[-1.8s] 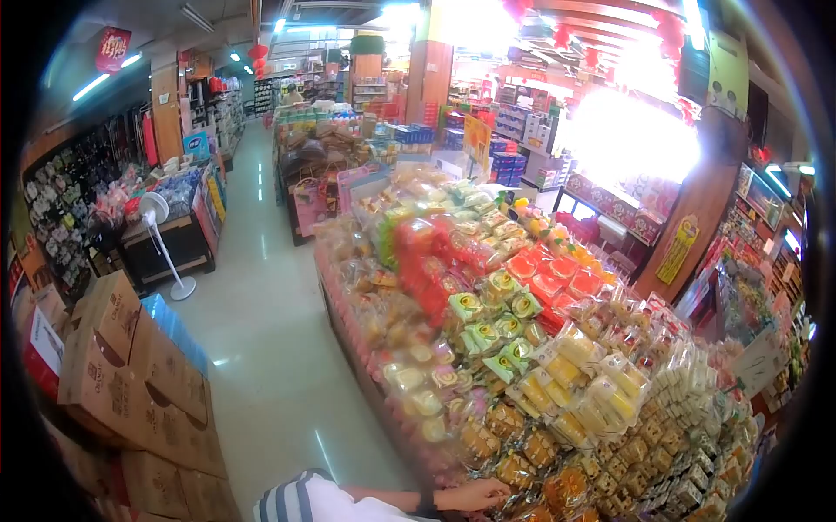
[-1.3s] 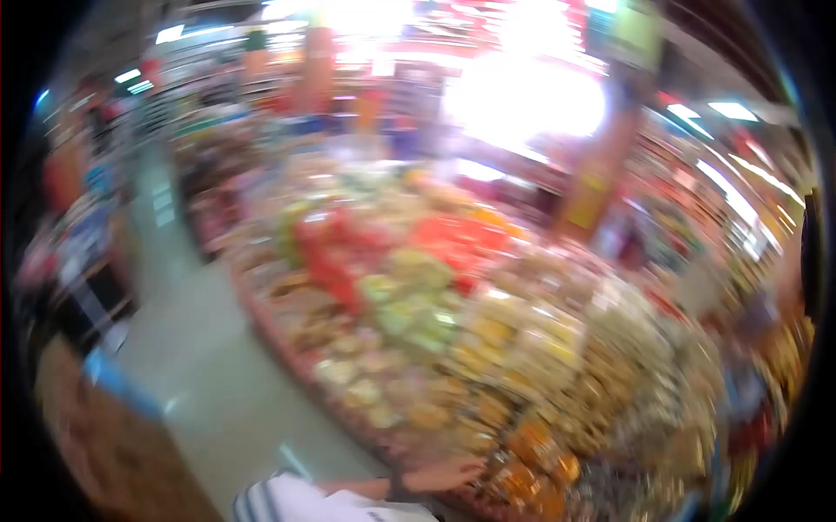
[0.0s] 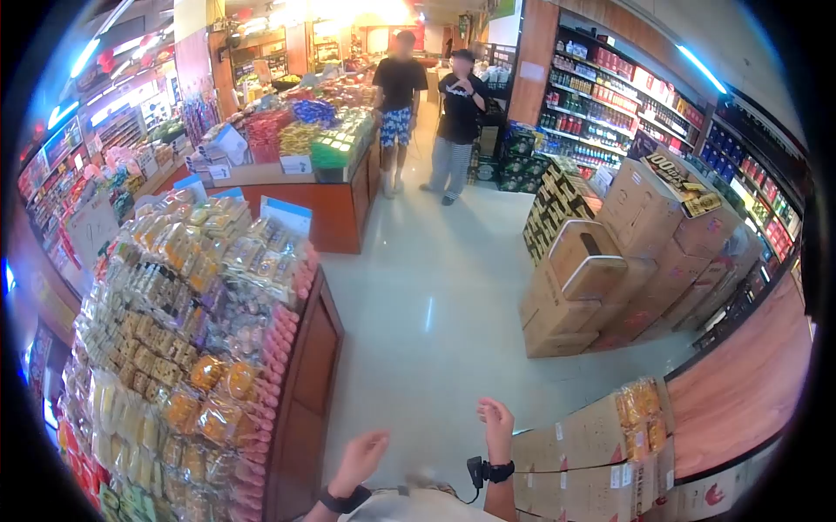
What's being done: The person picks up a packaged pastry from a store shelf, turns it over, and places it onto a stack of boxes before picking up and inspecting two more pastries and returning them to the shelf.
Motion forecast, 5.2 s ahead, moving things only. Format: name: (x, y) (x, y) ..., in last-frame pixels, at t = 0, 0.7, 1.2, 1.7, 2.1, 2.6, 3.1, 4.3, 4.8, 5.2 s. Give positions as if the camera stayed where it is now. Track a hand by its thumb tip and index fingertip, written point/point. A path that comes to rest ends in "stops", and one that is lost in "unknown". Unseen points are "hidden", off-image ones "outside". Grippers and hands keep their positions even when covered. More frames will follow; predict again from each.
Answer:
wrapped orange pastry: (636, 444) (636, 444) (636, 444) (636, 444) (636, 444) (636, 444) (635, 443) (606, 423) (535, 384) (447, 364)
left hand: (385, 442)/(388, 432) (510, 439)/(516, 432) (537, 418)/(540, 418) (563, 426)/(562, 430) (604, 428)/(605, 428) (645, 433)/(649, 429) (647, 442)/(647, 440) (591, 418)/(589, 395) (513, 405)/(505, 362) (434, 389)/(405, 352)
right hand: (488, 408)/(483, 401) (586, 468)/(585, 462) (589, 488)/(595, 481) (573, 520)/(577, 517) (630, 493)/(633, 489) (658, 475)/(657, 471) (639, 461)/(637, 462) (630, 434)/(632, 427) (565, 387)/(559, 384) (479, 353)/(471, 348)

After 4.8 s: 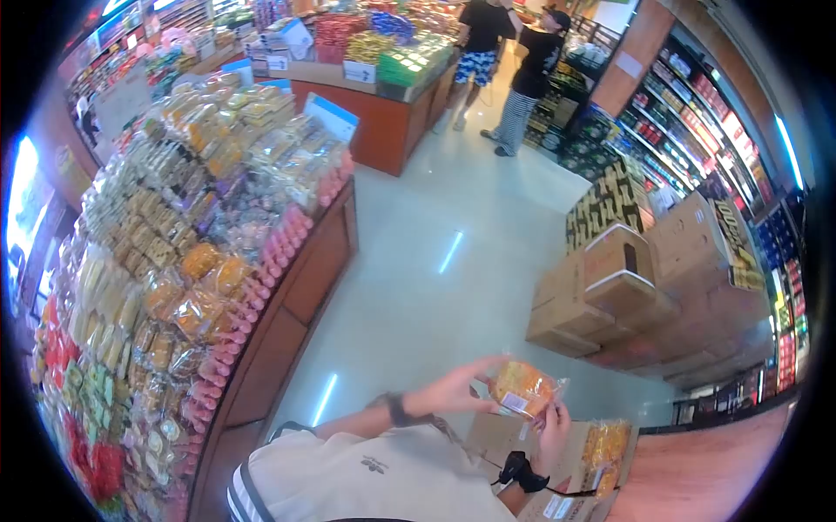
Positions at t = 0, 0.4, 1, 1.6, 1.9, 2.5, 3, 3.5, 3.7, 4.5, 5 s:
wrapped orange pastry: (525, 389) (445, 332) (363, 254) (320, 258) (270, 255) (211, 265) stops
left hand: (494, 406)/(506, 356) (419, 357)/(403, 304) (349, 276)/(314, 246) (307, 267)/(276, 257) (256, 263)/(238, 255) (211, 278)/(201, 277) (208, 278)/(198, 277) (212, 257)/(204, 246) (231, 246)/(228, 230) (408, 289)/(414, 275) (488, 331)/(499, 325)
right hand: (553, 405)/(548, 398) (482, 333)/(476, 323) (387, 233)/(378, 230) (341, 235)/(335, 231) (277, 241)/(270, 233) (188, 258)/(192, 255) (183, 251)/(189, 249) (227, 232)/(235, 229) (279, 237)/(283, 231) (468, 309)/(469, 302) (535, 376)/(536, 374)

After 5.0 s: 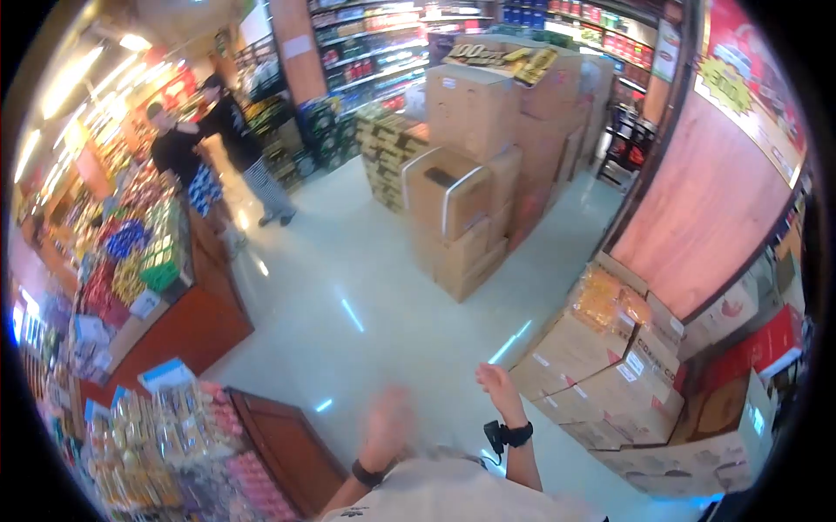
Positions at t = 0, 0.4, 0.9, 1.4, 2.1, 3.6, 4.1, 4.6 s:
wrapped orange pastry: (594, 304) (594, 304) (594, 304) (594, 304) (597, 306) (389, 412) (319, 403) (288, 467)
left hand: (408, 409)/(407, 398) (439, 360)/(445, 342) (448, 342)/(454, 332) (545, 331)/(553, 317) (589, 312)/(591, 294) (395, 454)/(371, 444) (326, 435)/(305, 430) (300, 490)/(285, 493)
right hand: (481, 374)/(480, 368) (516, 372)/(517, 363) (518, 358)/(521, 352) (606, 354)/(609, 347) (618, 328)/(624, 322) (417, 410)/(409, 398) (334, 386)/(330, 381) (281, 442)/(280, 442)

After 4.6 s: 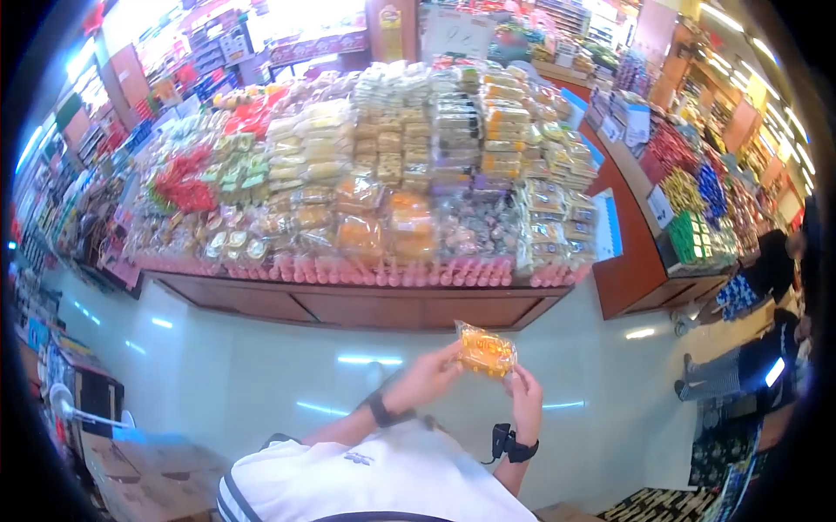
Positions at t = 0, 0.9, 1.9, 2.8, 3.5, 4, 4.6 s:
wrapped orange pastry: (486, 350) (415, 236) (419, 226) (413, 233) stops
left hand: (460, 368)/(465, 344) (384, 224)/(394, 219) (389, 195)/(392, 192) (382, 268)/(392, 268) (383, 480)/(395, 477) outside outside
right hand: (516, 375)/(515, 365) (423, 235)/(431, 230) (453, 202)/(457, 198) (435, 309)/(448, 306) outside outside outside

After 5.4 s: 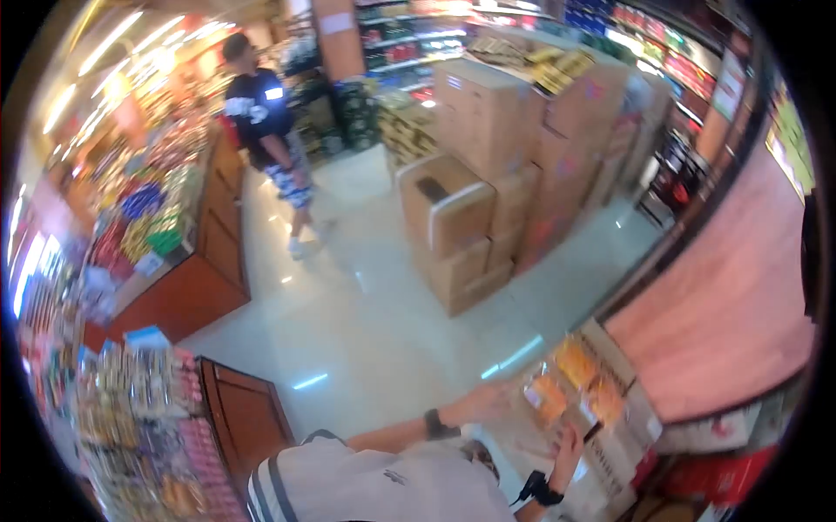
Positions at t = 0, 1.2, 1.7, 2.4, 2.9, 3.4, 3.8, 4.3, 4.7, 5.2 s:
wrapped orange pastry: (546, 395) (450, 409) (339, 427) (247, 459) (206, 466) (207, 477) (183, 495) stops
left hand: (507, 410)/(516, 388) (421, 427)/(418, 407) (319, 455)/(304, 440) (243, 492)/(232, 487) (199, 487)/(191, 491) (191, 492)/(185, 495) (170, 511)/(167, 512) (168, 516)/(165, 514) (159, 511)/(155, 508) (203, 507)/(206, 501)
right hand: (566, 434)/(566, 427) (470, 420)/(468, 410) (339, 454)/(341, 441) (246, 466)/(239, 459) (197, 457)/(190, 454) (190, 464)/(186, 463) (169, 484)/(166, 482) (175, 493)/(171, 488) (172, 487)/(170, 479) (212, 461)/(218, 453)

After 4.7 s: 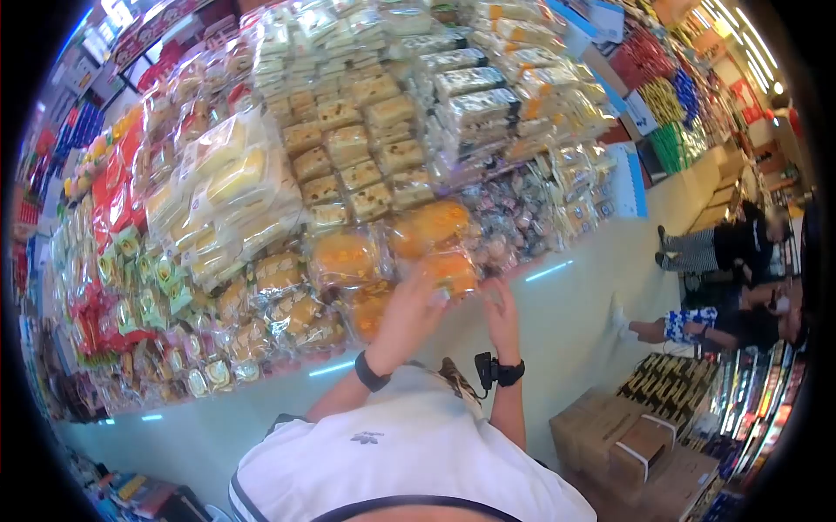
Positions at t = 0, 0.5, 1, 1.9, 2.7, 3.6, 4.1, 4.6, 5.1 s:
wrapped orange pastry: outside outside outside outside outside outside outside (572, 499) (535, 452)
left hand: (444, 302)/(435, 271) (483, 381)/(482, 366) (419, 335)/(411, 329) (459, 391)/(449, 390) (585, 430)/(582, 426) (581, 511)/(582, 512) outside outside/(598, 519) (552, 490)/(557, 479)
right hand: (485, 297)/(492, 281) (558, 402)/(558, 392) (565, 418)/(564, 407) (567, 446)/(566, 437) (550, 484)/(551, 480) outside outside outside (556, 499)/(555, 488)

